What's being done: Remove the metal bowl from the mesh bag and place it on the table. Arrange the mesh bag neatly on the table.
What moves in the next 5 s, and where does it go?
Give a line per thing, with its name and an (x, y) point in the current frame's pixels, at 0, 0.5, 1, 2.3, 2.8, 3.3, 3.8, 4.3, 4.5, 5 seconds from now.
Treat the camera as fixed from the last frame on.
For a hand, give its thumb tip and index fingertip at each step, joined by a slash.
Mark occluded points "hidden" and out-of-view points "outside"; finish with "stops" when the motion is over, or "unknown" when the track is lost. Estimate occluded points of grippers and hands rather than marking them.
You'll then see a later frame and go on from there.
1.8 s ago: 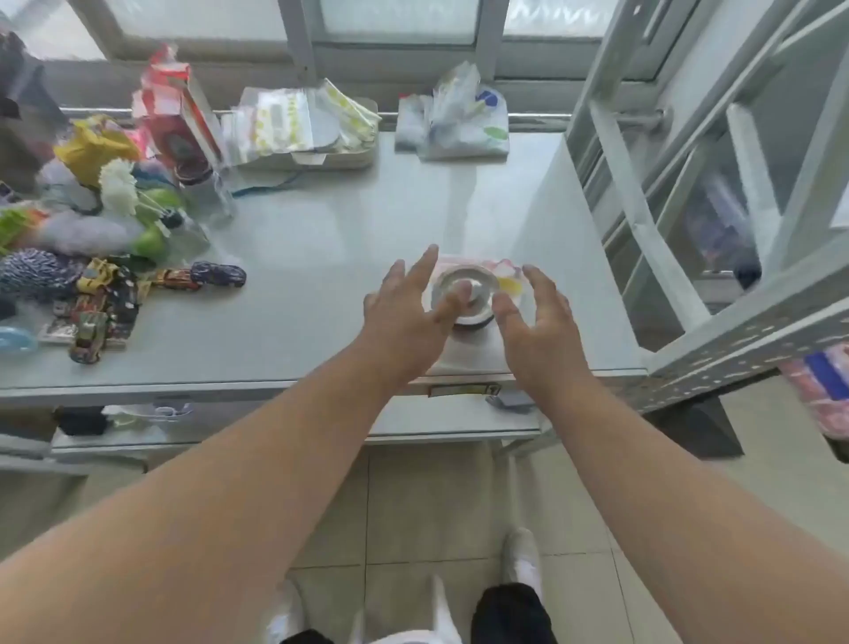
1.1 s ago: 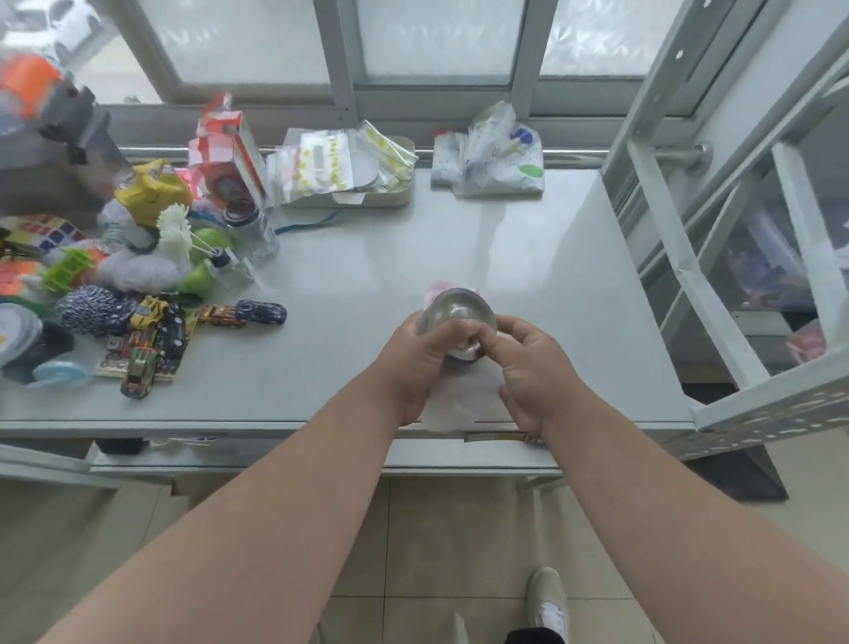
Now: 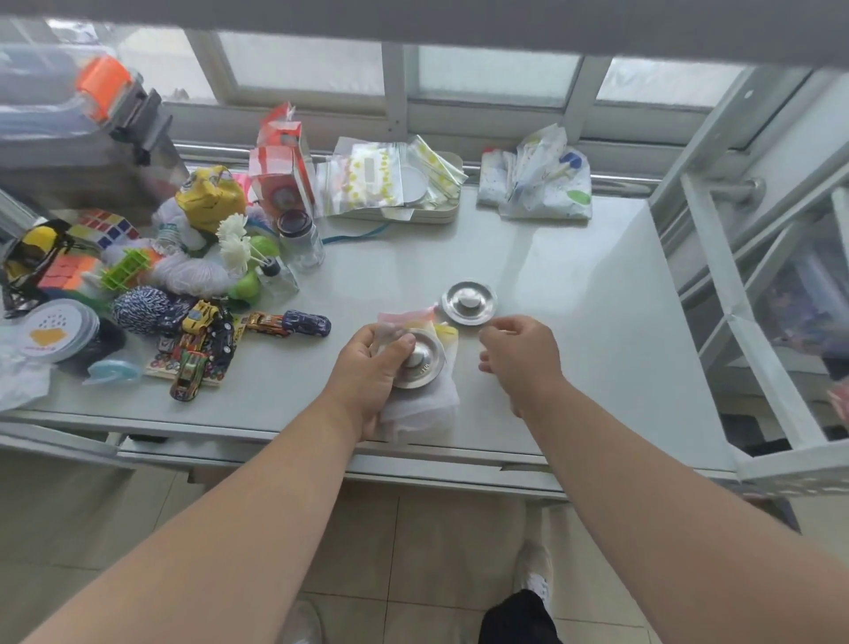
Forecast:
small metal bowl: (414, 359) (415, 351) (479, 352) (479, 354) (479, 354) (479, 354) hidden hidden hidden hidden
small metal bowl: hidden hidden hidden hidden (415, 400) (471, 408) (478, 413) (486, 420) stops
mesh bag with pink trim: (418, 385) (412, 384) (410, 382) (396, 393) (406, 400) (378, 388) (463, 380) (568, 303) (571, 290) (568, 319)
mesh bag with yellow trim: hidden hidden hidden hidden hidden hidden hidden (477, 361) (476, 366) (505, 366)
left hand: (413, 341)/(407, 337) (394, 331)/(404, 343) (382, 343)/(386, 352) (377, 352)/(384, 362) (386, 359)/(385, 372) (360, 349)/(358, 354) (450, 350)/(446, 347) (455, 328)/(453, 317) (453, 333)/(453, 320) (487, 338)/(490, 313)
right hand: (489, 334)/(485, 330) (448, 360)/(444, 370) (515, 369)/(507, 375) (425, 376)/(420, 388) (448, 407)/(446, 409) (509, 404)/(510, 407) (507, 367)/(500, 374) (595, 292)/(588, 292) (594, 283)/(589, 278) (560, 333)/(560, 347)

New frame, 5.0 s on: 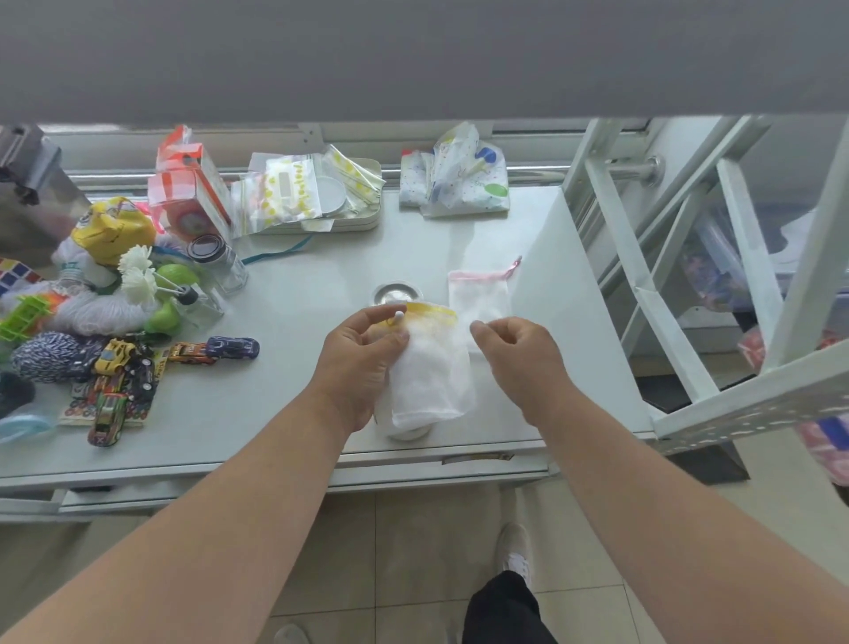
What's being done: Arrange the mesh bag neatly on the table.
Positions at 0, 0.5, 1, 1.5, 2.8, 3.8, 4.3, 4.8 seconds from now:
mesh bag with pink trim: (480, 303) (480, 303) (480, 303) (480, 303) (477, 290) (471, 287) stops
mesh bag with yellow trim: (430, 364) (527, 319) (565, 306) (548, 271) stops
mesh bag with yellow trim: hidden (438, 372) (429, 381) (456, 402) (433, 378) (471, 371) (467, 385) (467, 385)
mesh bag with orange trim: hidden (423, 340) (416, 351) hidden (418, 355) (420, 372) (440, 336) (546, 360)
left hand: (407, 339)/(407, 315) (430, 333)/(422, 295) (420, 348)/(414, 307) (446, 370)/(434, 327) (408, 361)/(412, 332) (418, 353)/(420, 327) (443, 333)/(452, 293) (506, 348)/(508, 287)
right hand: (476, 325)/(480, 338) (557, 311)/(550, 319) (576, 305)/(598, 297) (471, 391)/(472, 389) (483, 319)/(484, 285) (498, 372)/(500, 379) (501, 375)/(514, 375) (587, 353)/(578, 349)

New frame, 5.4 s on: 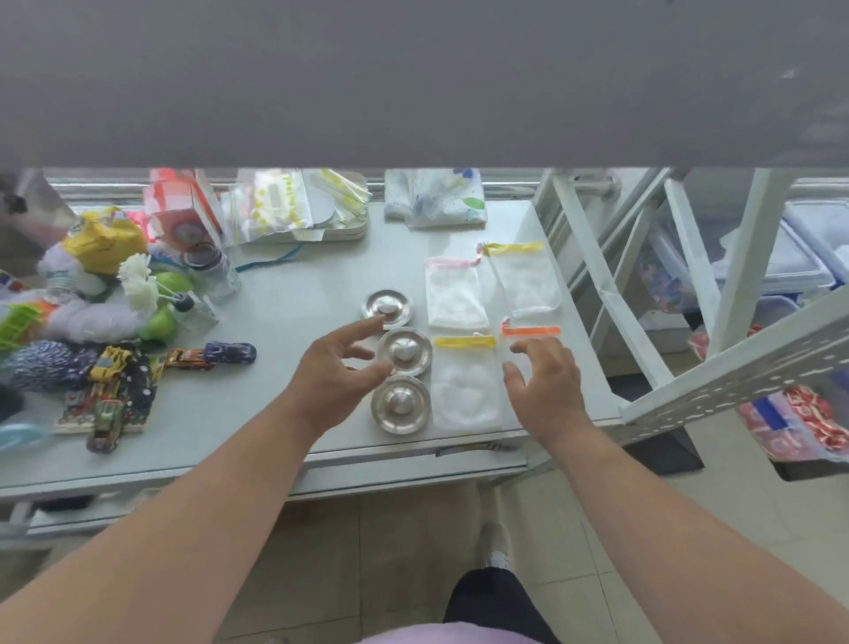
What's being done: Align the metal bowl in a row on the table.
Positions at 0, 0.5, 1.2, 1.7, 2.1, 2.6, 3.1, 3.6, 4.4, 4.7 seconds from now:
small metal bowl: (387, 308) (387, 308) (369, 287) stops
small metal bowl: (405, 353) (405, 353) (405, 353) (405, 353) (374, 335) (368, 330) stops
small metal bowl: (401, 405) (401, 405) (401, 405) (401, 405) (401, 405) (401, 405) (401, 405) (372, 402) stops
left hand: (394, 360)/(391, 316) (350, 381)/(341, 340) (346, 329)/(357, 296) (358, 351)/(354, 333) (349, 340)/(349, 328) (341, 335)/(344, 323) (365, 375)/(350, 383) (348, 405)/(347, 396) (348, 405)/(345, 394) (352, 357)/(336, 323)
right hand: (508, 370)/(513, 355) (391, 357)/(394, 348) (373, 315)/(368, 300) (412, 340)/(413, 321) (392, 328)/(394, 318) (393, 321)/(390, 315) (393, 364)/(401, 357) (396, 379)/(386, 369) (397, 381)/(388, 373) (388, 360)/(387, 332)

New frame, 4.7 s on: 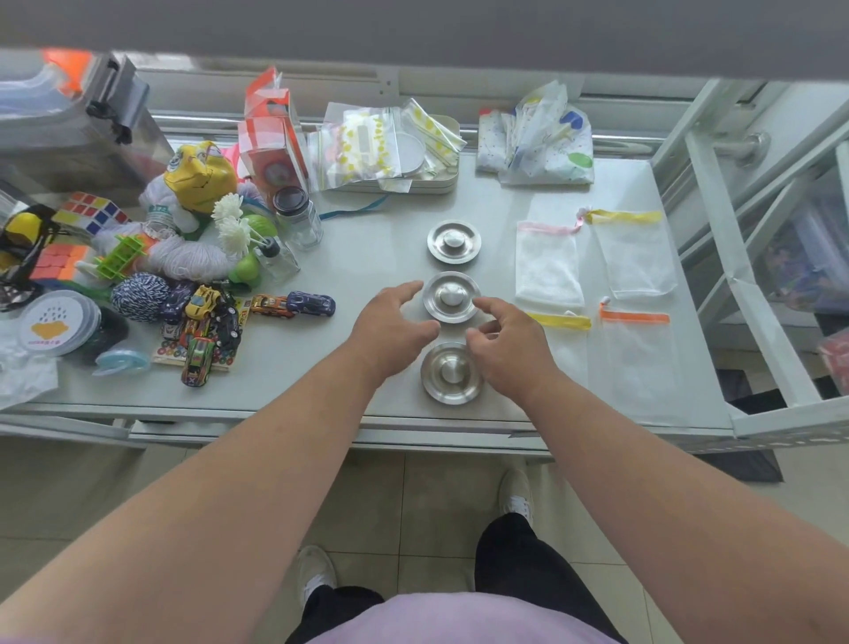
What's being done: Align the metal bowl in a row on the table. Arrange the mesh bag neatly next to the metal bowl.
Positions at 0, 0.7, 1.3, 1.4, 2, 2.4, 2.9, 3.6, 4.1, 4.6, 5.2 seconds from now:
mesh bag with yellow trim: (565, 355) (565, 355) (565, 355) (565, 355) (565, 355) (565, 355) (565, 355) (565, 355) (565, 355) (561, 371) (582, 367)
left hand: (436, 324)/(420, 285) (430, 320)/(420, 297) (500, 301)/(491, 268) (517, 298)/(513, 267) (534, 290)/(529, 279) (543, 289)/(539, 272) (602, 283)/(603, 263) (610, 296)/(610, 286) (568, 325)/(569, 298) (541, 386)/(536, 348) (557, 369)/(548, 336)
right hand: (473, 332)/(474, 302) (498, 332)/(496, 308) (536, 297)/(544, 278) (536, 298)/(541, 280) (537, 295)/(545, 284) (595, 280)/(599, 268) (622, 288)/(618, 277) (622, 301)/(613, 286) (597, 324)/(591, 308) (558, 360)/(554, 344) (569, 362)/(570, 335)

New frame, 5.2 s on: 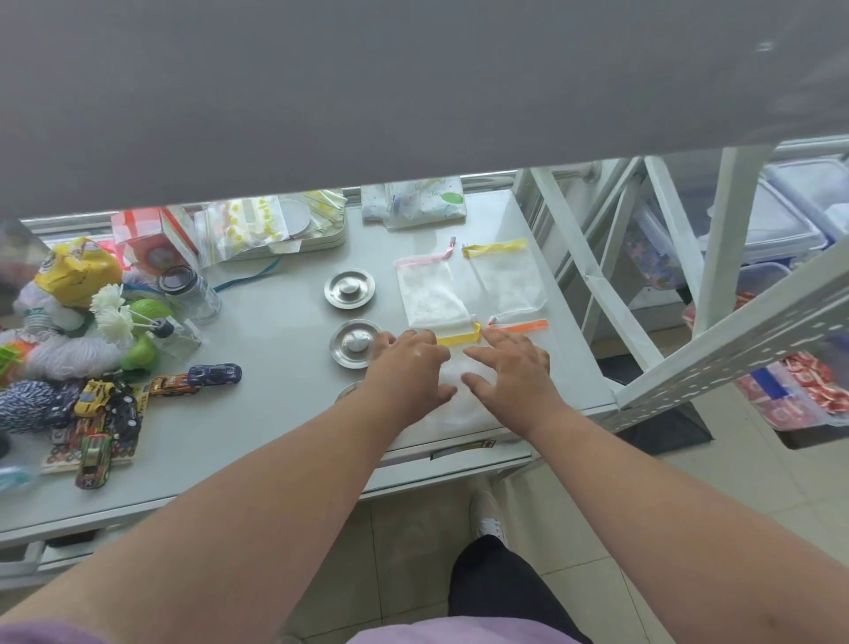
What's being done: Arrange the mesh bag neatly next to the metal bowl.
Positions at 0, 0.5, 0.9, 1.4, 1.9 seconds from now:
left hand: (456, 385)/(446, 356) (512, 387)/(504, 362) (525, 384)/(512, 362) (488, 374)/(480, 329) (346, 416)/(324, 378)
right hand: (465, 375)/(464, 351) (521, 376)/(522, 350) (535, 376)/(537, 348) (506, 368)/(509, 338) (404, 408)/(405, 372)

